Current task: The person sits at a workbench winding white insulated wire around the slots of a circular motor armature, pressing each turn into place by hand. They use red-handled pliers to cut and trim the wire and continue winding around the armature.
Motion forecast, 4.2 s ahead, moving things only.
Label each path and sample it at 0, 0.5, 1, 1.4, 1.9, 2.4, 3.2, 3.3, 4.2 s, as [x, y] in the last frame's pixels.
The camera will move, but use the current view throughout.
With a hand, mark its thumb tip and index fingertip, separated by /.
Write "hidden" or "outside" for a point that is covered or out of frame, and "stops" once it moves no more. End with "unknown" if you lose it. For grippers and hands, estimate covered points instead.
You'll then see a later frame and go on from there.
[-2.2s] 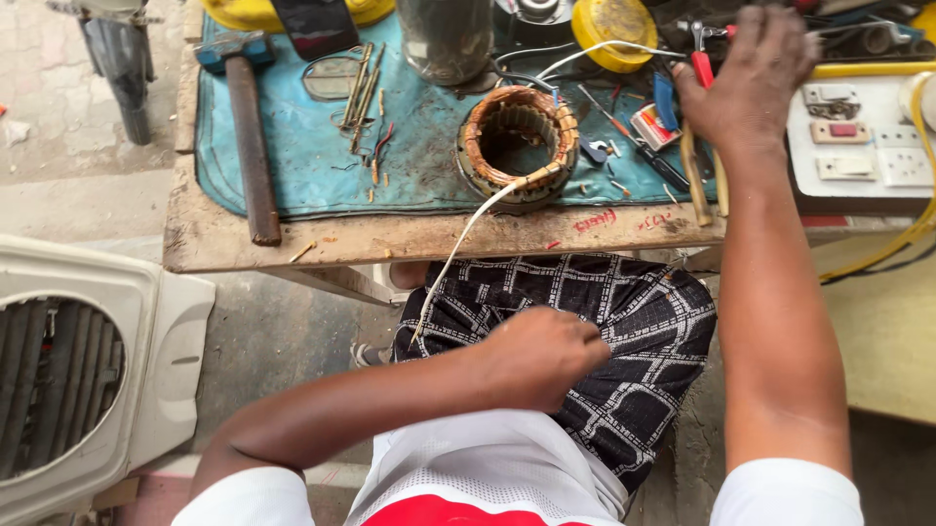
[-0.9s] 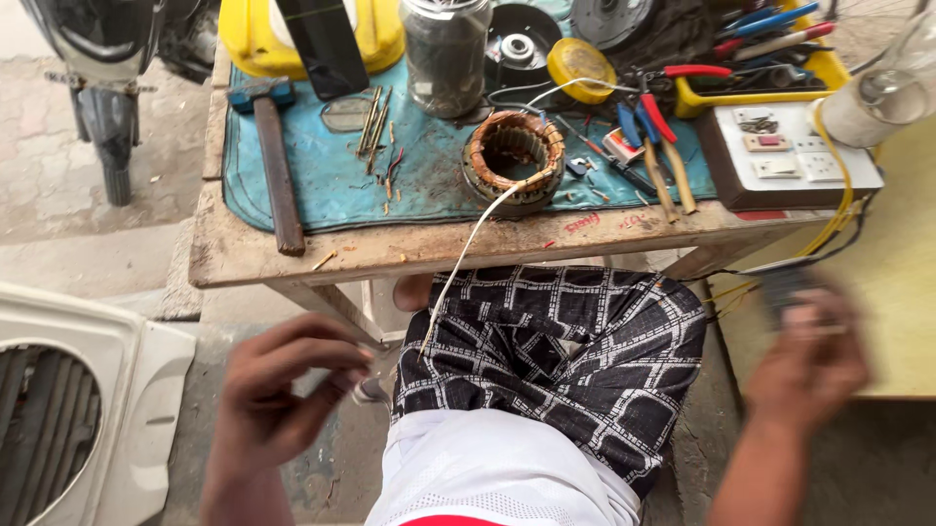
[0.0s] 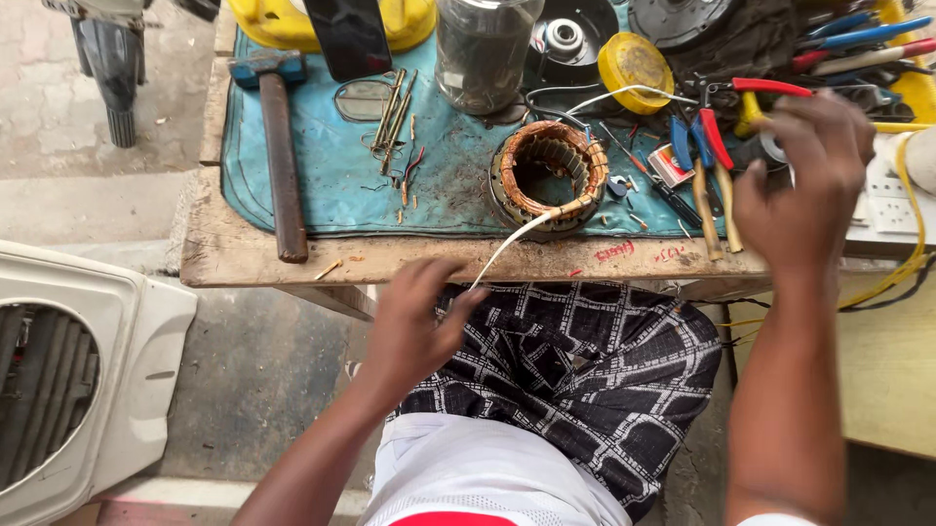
white insulated lead wire: [490, 263] [498, 229] [414, 232] [406, 221] [410, 182] [403, 196] [385, 220] stops
left hand: [476, 298]/[456, 269] [498, 214]/[491, 220] [287, 231]/[284, 224] [245, 224]/[243, 223] [254, 153]/[253, 153] [234, 189]/[229, 187] [529, 239]/[530, 225] [535, 245]/[534, 229] [527, 222]/[535, 222]
right hand: [758, 170]/[760, 142] [646, 251]/[644, 243] [641, 274]/[641, 265] [557, 218]/[556, 201] [544, 213]/[544, 205] [539, 224]/[539, 215] [544, 237]/[548, 225] [546, 237]/[559, 219] [629, 363]/[640, 360]

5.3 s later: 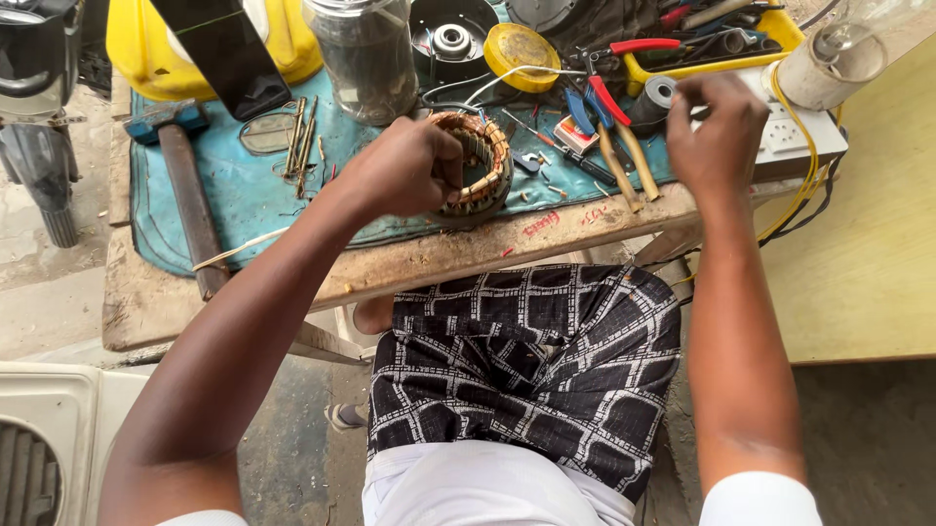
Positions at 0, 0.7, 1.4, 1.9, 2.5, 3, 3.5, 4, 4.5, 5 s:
left hand: [444, 193]/[451, 187] [488, 167]/[482, 146] [647, 190]/[633, 187] [511, 309]/[505, 301] [436, 315]/[424, 314] [390, 263]/[388, 266] [407, 201]/[394, 194] [435, 159]/[419, 159] [453, 156]/[449, 157] [446, 163]/[452, 166]
right hand: [684, 101]/[681, 97] [677, 66]/[689, 66] [799, 79]/[802, 60] [706, 152]/[709, 139] [454, 306]/[454, 293] [505, 266]/[508, 259] [462, 254]/[460, 246] [462, 239]/[456, 229] [464, 238]/[464, 229] [462, 227]/[464, 211]

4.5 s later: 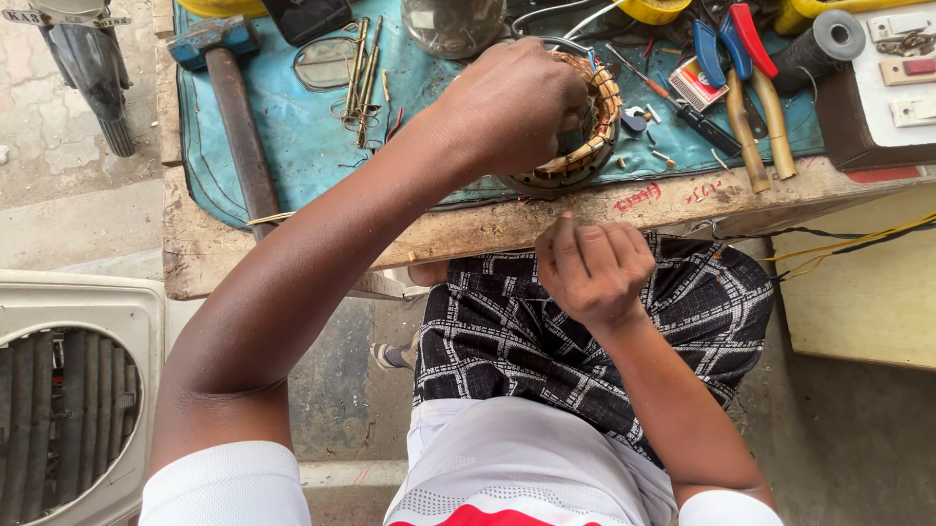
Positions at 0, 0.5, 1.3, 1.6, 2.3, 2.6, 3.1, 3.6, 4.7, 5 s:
left hand: [560, 120]/[554, 120] [549, 128]/[555, 131] [549, 136]/[555, 141] [541, 141]/[554, 145] [528, 153]/[544, 149] [537, 107]/[561, 97] [562, 166]/[557, 156] [567, 162]/[565, 158] [551, 170]/[551, 151] [555, 188]/[540, 186]
right hand: [562, 227]/[565, 218] [563, 215]/[569, 197] [562, 206]/[568, 203] [559, 196]/[564, 195] [552, 184]/[560, 180] [561, 194]/[571, 186] [605, 176]/[590, 170] [579, 167]/[589, 150] [569, 162]/[591, 166] [573, 164]/[592, 164]

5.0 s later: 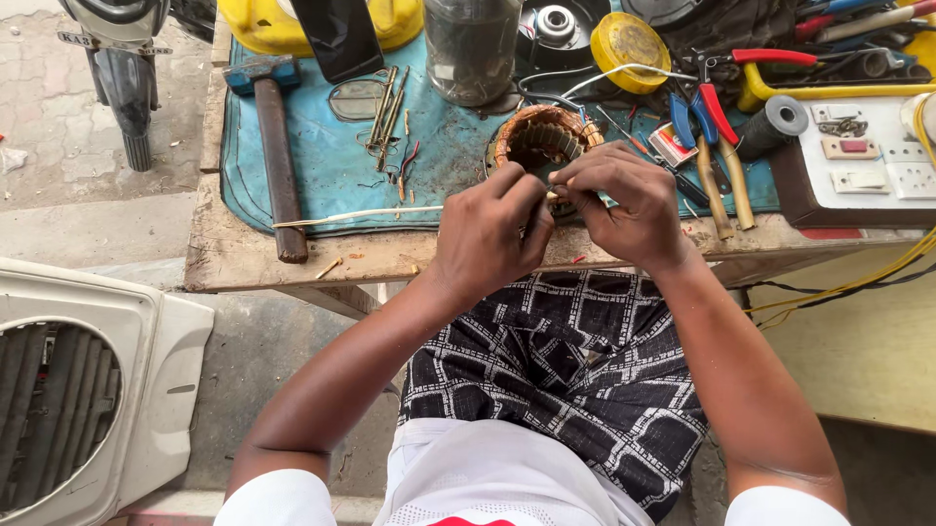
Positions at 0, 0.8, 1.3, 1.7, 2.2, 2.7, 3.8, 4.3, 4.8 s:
copper-wound motor armature ring: [546, 159] [545, 162] [545, 167] [545, 165] [545, 155] [546, 146] [546, 146] [549, 145] [552, 140]
left hand: [546, 206]/[534, 204] [550, 198]/[549, 189] [556, 191]/[563, 182] [530, 204]/[525, 185] [538, 175]/[519, 165] [562, 161]/[558, 164] [546, 172]/[545, 181] [538, 180]/[539, 174] [547, 197]/[554, 168]
right hand: [561, 190]/[576, 188] [579, 183]/[581, 176] [568, 224]/[566, 212] [563, 205]/[555, 212] [557, 199]/[556, 212] [566, 199]/[560, 206] [562, 203]/[543, 196] [568, 157]/[567, 149] [570, 150]/[569, 142]

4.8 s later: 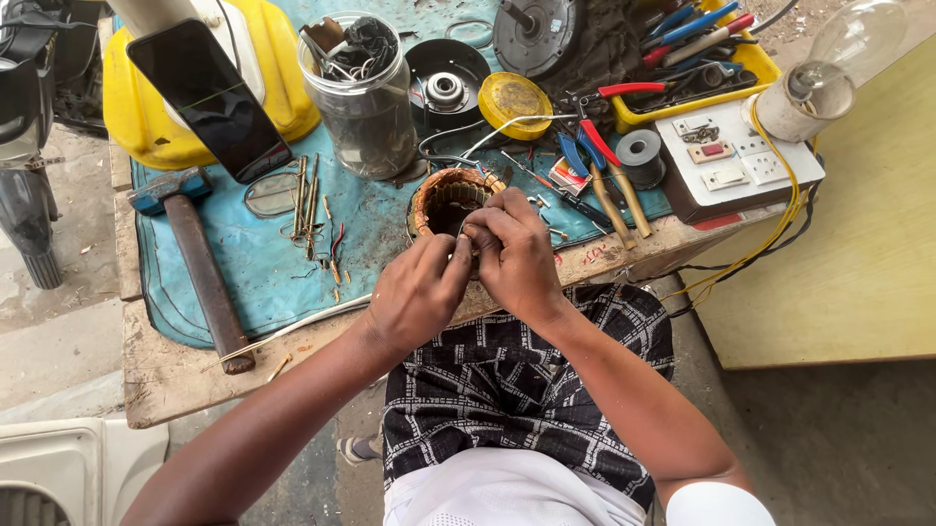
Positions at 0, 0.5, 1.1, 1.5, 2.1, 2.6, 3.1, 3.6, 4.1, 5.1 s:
white insulated lead wire: [336, 308] [379, 288] [425, 267] [454, 254] [454, 248] [463, 251] [242, 354] stops
left hand: [464, 270]/[463, 245] [465, 248]/[461, 252] [452, 241]/[453, 239] [446, 240]/[451, 236] [447, 238]/[435, 235] [457, 246]/[458, 251] [454, 255]/[453, 248] [461, 266]/[455, 244] [458, 249]/[457, 252] [437, 243]/[440, 236]
right hand: [474, 225]/[471, 219] [480, 257]/[484, 231] [477, 263]/[487, 247] [482, 257]/[476, 258] [478, 254]/[477, 260] [477, 264]/[467, 262] [473, 232]/[467, 232] [464, 235]/[458, 231] [472, 262]/[482, 234] [466, 265]/[473, 267]

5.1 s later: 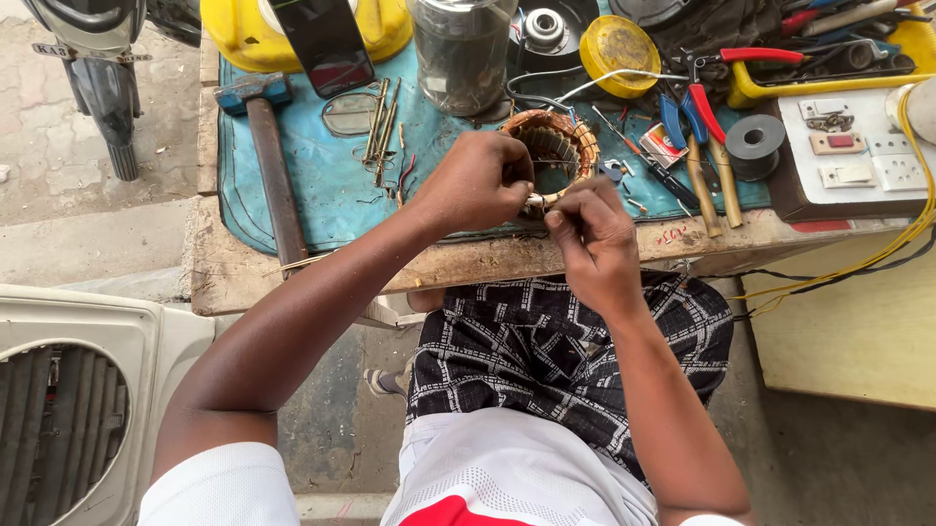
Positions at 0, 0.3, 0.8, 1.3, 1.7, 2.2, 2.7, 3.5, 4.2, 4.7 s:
red-handled cutting pliers: [715, 80] [715, 80] [715, 80] [715, 80] [715, 80] [715, 80] [715, 80] [708, 84] [704, 91] [813, 11]
left hand: [520, 186]/[524, 179] [525, 190]/[522, 182] [530, 191]/[520, 185] [528, 186]/[522, 180] [527, 182]/[516, 175] [551, 158]/[547, 154] [548, 120]/[542, 98] [558, 188]/[560, 181] [554, 196]/[543, 192] [557, 187]/[562, 182]
right hand: [549, 214]/[554, 218] [549, 212]/[562, 198] [551, 218]/[553, 214] [553, 200]/[548, 205] [555, 196]/[548, 203] [559, 230]/[541, 219] [563, 204]/[555, 193] [708, 133]/[749, 37] [700, 125]/[728, 46] outside

